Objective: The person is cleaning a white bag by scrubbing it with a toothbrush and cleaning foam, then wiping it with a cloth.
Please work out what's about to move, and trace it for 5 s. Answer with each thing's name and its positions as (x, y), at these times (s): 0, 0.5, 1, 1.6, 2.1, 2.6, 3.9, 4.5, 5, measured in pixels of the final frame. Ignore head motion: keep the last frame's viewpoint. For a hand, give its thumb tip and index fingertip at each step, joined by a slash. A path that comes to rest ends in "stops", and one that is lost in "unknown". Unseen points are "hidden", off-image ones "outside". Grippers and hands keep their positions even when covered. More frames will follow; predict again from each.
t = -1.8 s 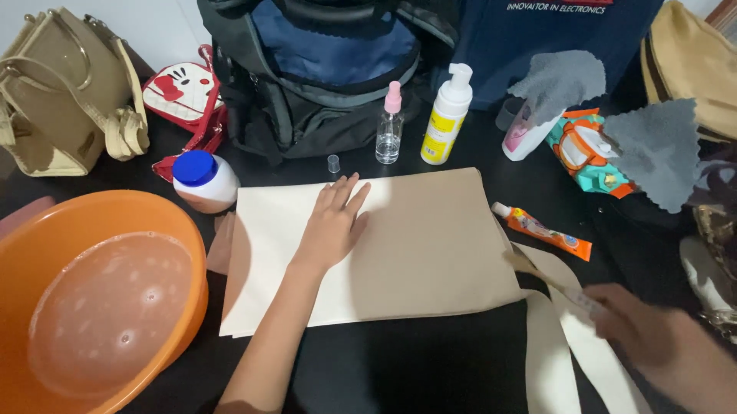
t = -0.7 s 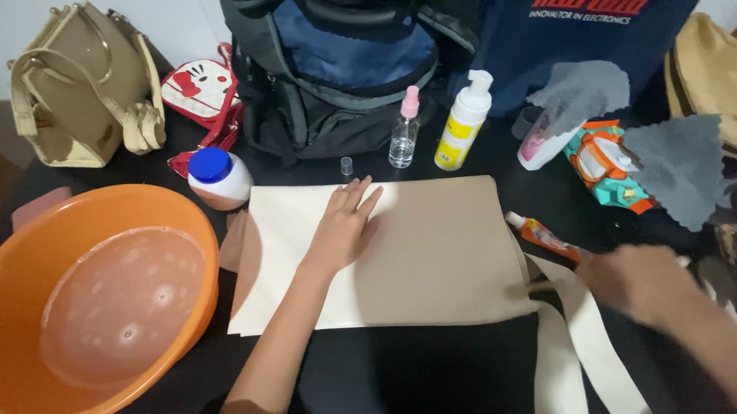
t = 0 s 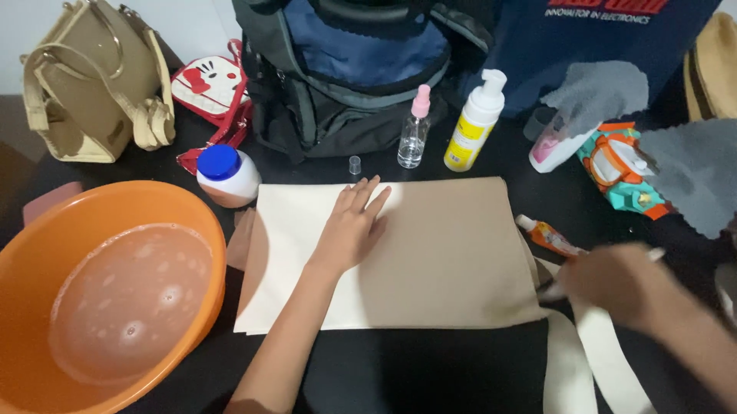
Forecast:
toothbrush: (553, 290) (549, 289) (541, 278) (570, 287) (564, 278) (531, 250) (526, 268) (525, 235) (526, 231)
right hand: (587, 276)/(595, 282) (579, 274)/(584, 273) (559, 258)/(570, 269) (589, 269)/(607, 278) (580, 262)/(600, 268) (547, 235)/(548, 247) (553, 247)/(550, 257) (536, 234)/(547, 242) (536, 227)/(547, 238)

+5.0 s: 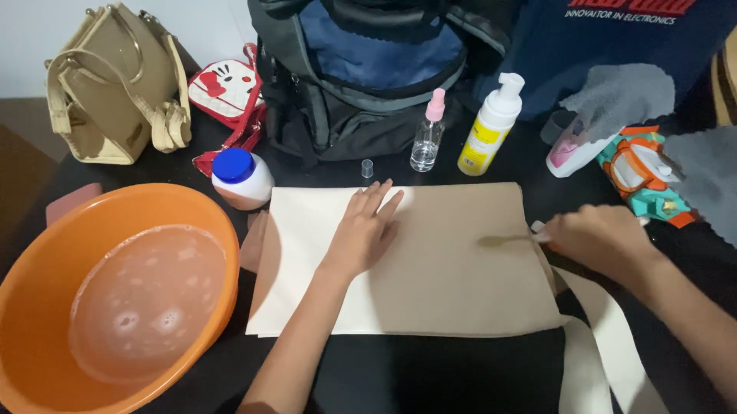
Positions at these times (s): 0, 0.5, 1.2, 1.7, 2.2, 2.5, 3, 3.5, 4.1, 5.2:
toothbrush: (541, 238) (528, 234) (524, 217) (506, 212) (525, 203) (534, 203) (512, 195) (525, 270) (506, 250) (575, 249)
right hand: (552, 235)/(563, 245) (552, 230)/(553, 227) (538, 212)/(547, 216) (528, 203)/(537, 214) (549, 202)/(549, 207) (543, 210)/(552, 215) (531, 199)/(531, 195) (536, 266)/(555, 268) (524, 244)/(531, 247) (584, 242)/(607, 252)

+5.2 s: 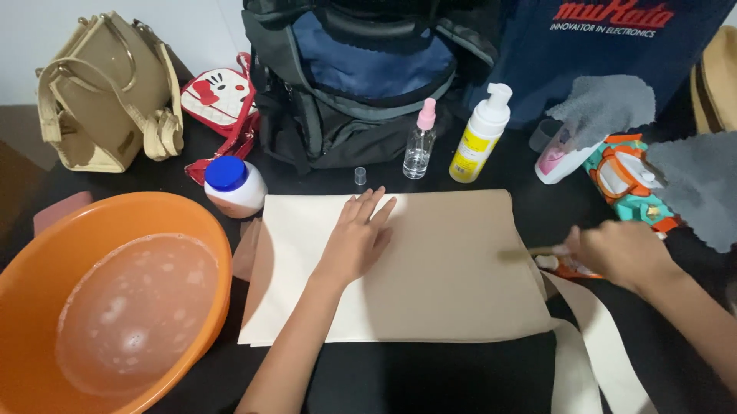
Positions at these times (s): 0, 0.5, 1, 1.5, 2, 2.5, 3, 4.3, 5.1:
toothbrush: (564, 250) (572, 299) (574, 301) (602, 302) (594, 303) (564, 277) (523, 242) (544, 206) (503, 224)
right hand: (573, 243)/(595, 253) (581, 277)/(605, 290) (580, 268)/(609, 284) (620, 272)/(644, 297) (616, 281)/(631, 299) (569, 250)/(594, 268) (536, 226)/(549, 229) (557, 207)/(570, 232) (501, 263)/(499, 219)

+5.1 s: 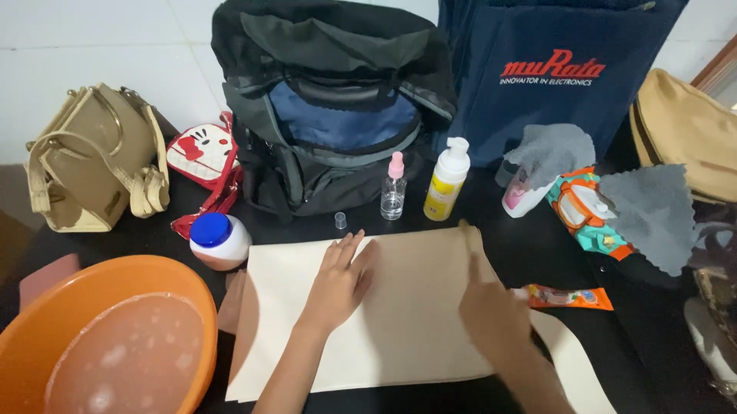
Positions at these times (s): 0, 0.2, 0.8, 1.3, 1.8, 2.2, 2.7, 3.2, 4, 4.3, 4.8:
toothbrush: (473, 260) (479, 250) (443, 266) (466, 288) (475, 298) (447, 329) (447, 312) (457, 273) (486, 269) (517, 330) (515, 314)
left hand: (366, 270)/(370, 249) (364, 270)/(368, 249) (366, 270)/(368, 255) (365, 269)/(369, 246) (365, 268)/(369, 247) (365, 269)/(367, 258) (365, 269)/(365, 250) (364, 270)/(364, 255) (365, 270)/(363, 268) (364, 270)/(367, 251) (364, 270)/(364, 257)
right hand: (473, 298)/(470, 255) (476, 293)/(476, 262) (459, 298)/(451, 259) (486, 328)/(470, 284) (495, 346)/(473, 303) (480, 378)/(455, 327) (484, 359)/(460, 306) (493, 313)/(459, 272) (522, 281)/(486, 270) (558, 331)/(523, 329) (556, 319)/(522, 317)

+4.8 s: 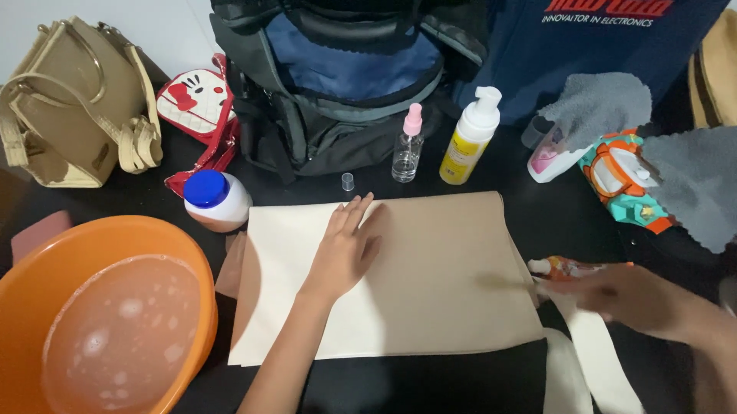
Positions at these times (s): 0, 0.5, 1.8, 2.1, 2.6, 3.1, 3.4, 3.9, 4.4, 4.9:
toothbrush: (536, 289) (532, 310) (534, 253) (536, 246) (528, 220) (517, 212) (509, 209) (498, 205) (511, 214) (512, 226)
left hand: (375, 237)/(376, 224) (376, 238)/(377, 220) (375, 238)/(374, 225) (378, 239)/(376, 208) (379, 238)/(375, 230) (377, 239)/(378, 206) (378, 240)/(377, 202) stops
right hand: (581, 297)/(543, 292) (567, 306)/(536, 304) (577, 280)/(566, 289) (563, 257)/(530, 250) (540, 233)/(545, 243) (520, 219)/(540, 234) (525, 218)/(546, 225) (527, 225)/(530, 220) (542, 229)/(547, 236) (527, 255)/(513, 222)

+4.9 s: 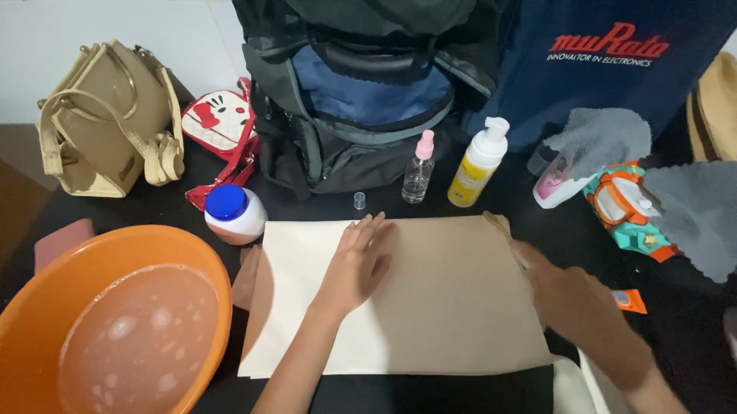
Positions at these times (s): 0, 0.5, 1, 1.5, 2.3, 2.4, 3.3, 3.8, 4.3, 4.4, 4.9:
toothbrush: (516, 247) (484, 247) (470, 242) (458, 250) (501, 263) (467, 284) (480, 284) (467, 288) (513, 334) (507, 321) (189, 343)
left hand: (385, 257)/(383, 216) (384, 256)/(382, 215) (381, 258)/(382, 235) (385, 254)/(383, 215) (384, 254)/(385, 219) (385, 254)/(386, 222) (385, 254)/(381, 246) (384, 254)/(384, 217) (386, 253)/(385, 220) stops
right hand: (530, 276)/(517, 244) (502, 274)/(485, 239) (489, 269)/(480, 244) (480, 286)/(466, 244) (527, 300)/(490, 263) (518, 316)/(475, 279) (517, 307)/(480, 276) (514, 309)/(483, 282) (573, 361)/(532, 336) (546, 353)/(510, 329) (222, 334)/(215, 332)

